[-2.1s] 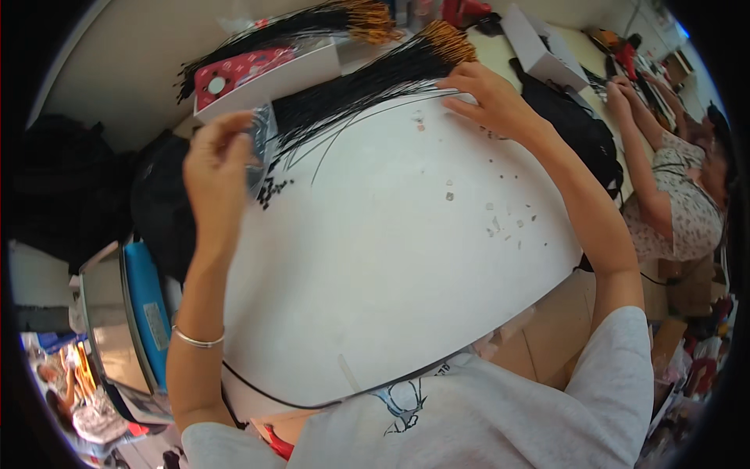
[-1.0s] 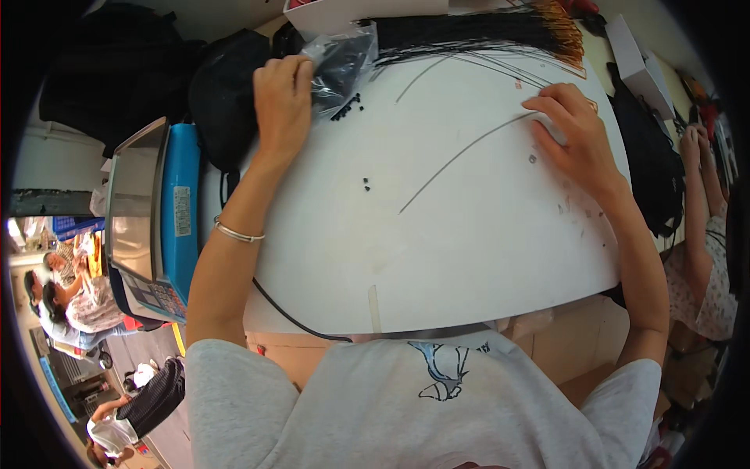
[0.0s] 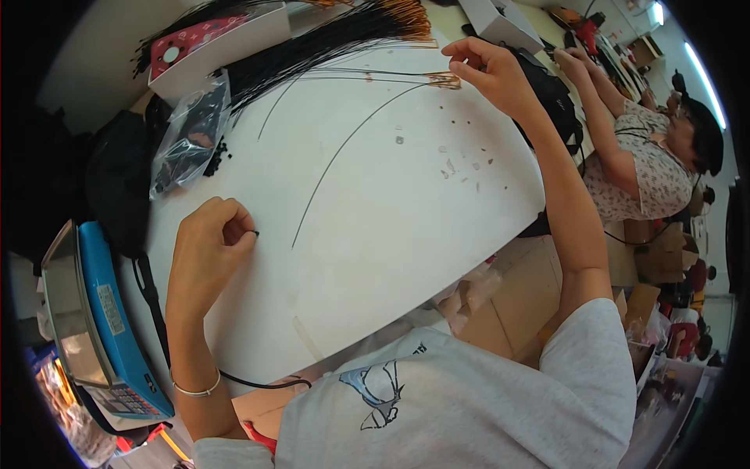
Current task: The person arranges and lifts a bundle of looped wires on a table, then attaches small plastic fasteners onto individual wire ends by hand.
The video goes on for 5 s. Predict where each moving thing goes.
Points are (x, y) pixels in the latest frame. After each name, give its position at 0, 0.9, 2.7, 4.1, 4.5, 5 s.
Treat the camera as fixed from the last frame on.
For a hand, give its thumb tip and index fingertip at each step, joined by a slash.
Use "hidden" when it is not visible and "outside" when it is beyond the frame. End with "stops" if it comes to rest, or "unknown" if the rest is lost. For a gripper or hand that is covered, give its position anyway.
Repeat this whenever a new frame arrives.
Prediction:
black looped wire with orange end: (381, 74) hidden (310, 339) (326, 238) (319, 245) (321, 223)
small black plastic fastener: (255, 232) (250, 214) (228, 241) (224, 244) (231, 237) (225, 228)
left hand: (247, 242)/(247, 238) (236, 232)/(238, 227) (213, 273)/(214, 268) (211, 261)/(213, 251) (216, 254)/(218, 240) (213, 236)/(219, 226)
right hand: (447, 75)/(439, 62) outside (284, 341)/(267, 339) (253, 272)/(248, 270) (234, 248)/(230, 246) (240, 231)/(235, 228)

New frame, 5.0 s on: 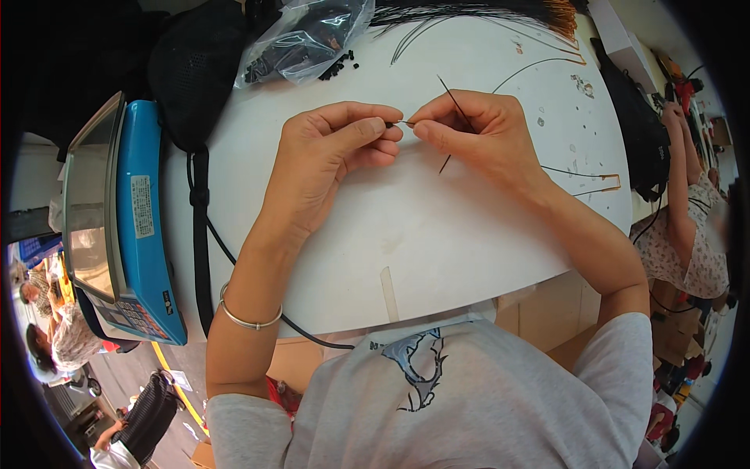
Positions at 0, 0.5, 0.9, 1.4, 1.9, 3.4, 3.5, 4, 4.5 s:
black looped wire with orange end: (521, 165) (533, 151) (540, 149) (543, 149) (564, 166) (576, 167) (575, 165) (573, 162) (568, 158)
small black plastic fastener: (389, 124) (399, 114) (404, 114) (424, 127) (537, 202) (457, 118) stops
left hand: (385, 126)/(393, 117) (393, 113)/(396, 101) (399, 116)/(400, 105) (404, 120)/(404, 112) (479, 175)/(490, 158) (450, 123)/(446, 104) (448, 123)/(444, 105) (448, 129)/(446, 115) (443, 119)/(434, 90)
right hand: (422, 134)/(415, 129) (437, 126)/(434, 126) (441, 126)/(441, 125) (443, 127)/(441, 125) (493, 92)/(491, 92) (494, 126)/(490, 137) (491, 125)/(489, 140) (491, 132)/(490, 149) (481, 133)/(479, 144)

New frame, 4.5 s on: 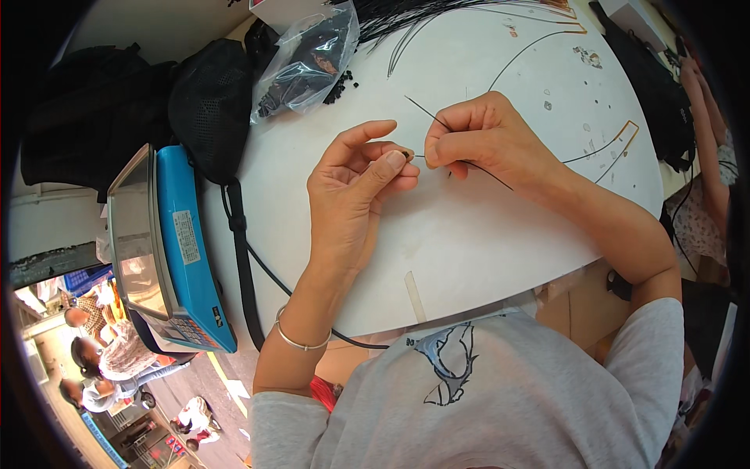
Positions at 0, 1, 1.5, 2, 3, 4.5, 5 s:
black looped wire with orange end: (531, 163) (530, 163) (530, 164) (527, 166) (521, 171) (514, 178) (521, 178)
small black plastic fastener: (405, 154) (407, 156) (404, 159) (402, 161) (402, 172) (400, 183) (403, 177)
left hand: (397, 155)/(390, 127) (399, 157)/(402, 147) (395, 156)/(399, 148) (394, 161)/(399, 155) (395, 170)/(399, 166) (395, 184)/(395, 175) (399, 187)/(398, 177)

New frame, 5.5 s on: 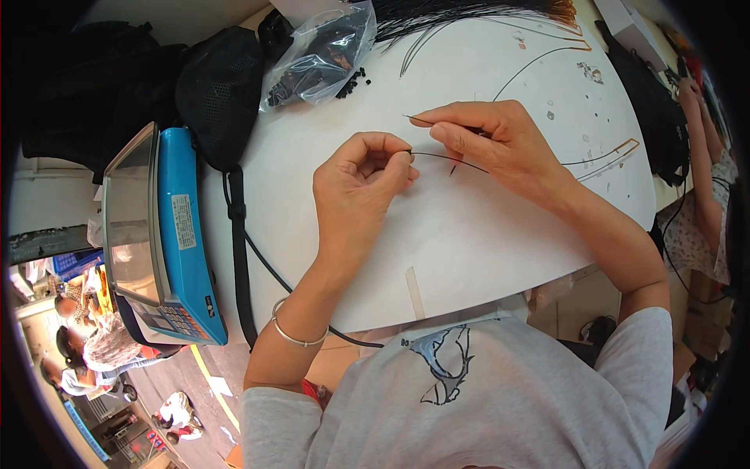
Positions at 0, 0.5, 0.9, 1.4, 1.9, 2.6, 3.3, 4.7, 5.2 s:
black looped wire with orange end: (516, 168) (524, 164) (531, 169) (533, 169) (535, 169) (535, 171) (535, 161) (541, 157) (541, 155)
small black plastic fastener: (410, 152) (406, 148) (412, 148) (410, 146) (416, 147) (417, 149) (414, 149) (417, 138) (417, 137)
left hand: (406, 161)/(406, 152) (403, 158)/(398, 145) (409, 159)/(406, 146) (405, 151)/(404, 141) (410, 150)/(408, 142) (410, 152)/(409, 144) (409, 152)/(410, 146) (412, 141)/(412, 135) (411, 141)/(411, 135)
right hand: (437, 138)/(431, 146) (442, 152)/(437, 155) (442, 148)/(439, 147) (441, 149)/(438, 149) (440, 153)/(440, 158) (441, 152)/(443, 157) (443, 152)/(451, 157) unknown

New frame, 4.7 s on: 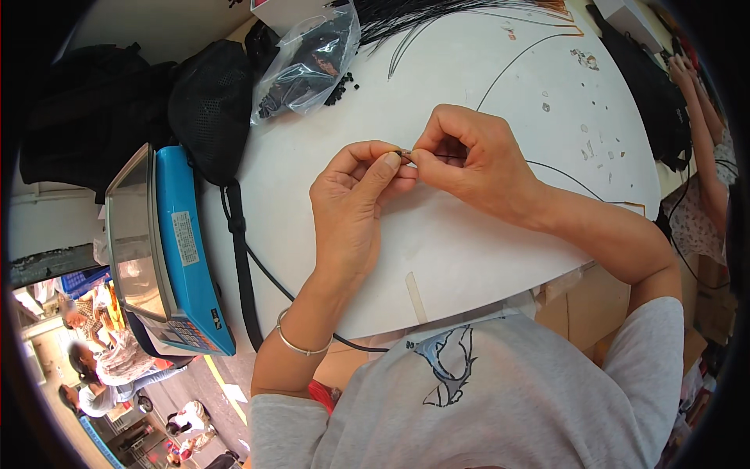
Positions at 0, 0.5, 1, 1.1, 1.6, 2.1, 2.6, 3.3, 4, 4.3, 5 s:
black looped wire with orange end: (530, 163) (529, 161) (530, 161) (529, 162) (533, 166) (539, 175) (548, 166) (544, 164) (544, 167) (540, 176) (530, 196)
small black plastic fastener: (398, 152) (399, 152) (400, 152) (400, 153) (412, 162) (414, 170) (405, 163) (412, 168) (421, 172) (418, 172) (392, 202)
left hand: (393, 156)/(394, 150) (392, 156)/(393, 150) (393, 157)/(394, 149) (395, 159)/(395, 152) (403, 173)/(401, 164) (401, 183)/(402, 172) (408, 174)/(402, 159) (405, 180)/(403, 167) (405, 184)/(408, 174) (408, 188)/(409, 179) (417, 168)/(419, 157)

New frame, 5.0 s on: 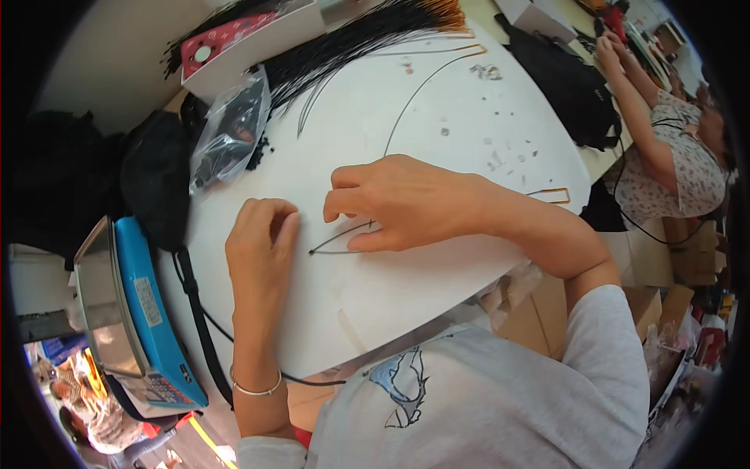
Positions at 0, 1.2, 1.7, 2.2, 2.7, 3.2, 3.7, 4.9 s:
black looped wire with orange end: (439, 220) (425, 197) stops
black looped wire with orange end: (412, 96) (369, 66) (377, 88) (387, 118) (408, 141) (413, 137) (450, 164) (451, 172)
small black plastic fastener: (312, 252) (295, 203) (295, 203) (295, 203) (295, 203) (295, 203) hidden hidden
left hand: (298, 227)/(296, 219) (322, 261)/(315, 257) (317, 266)/(313, 269) (212, 169)/(235, 165) (307, 199)/(316, 198) (326, 200)/(329, 196) (272, 184)/(287, 182) (270, 191)/(285, 182)
right hand: (350, 222)/(334, 212) outside/(416, 0) unknown

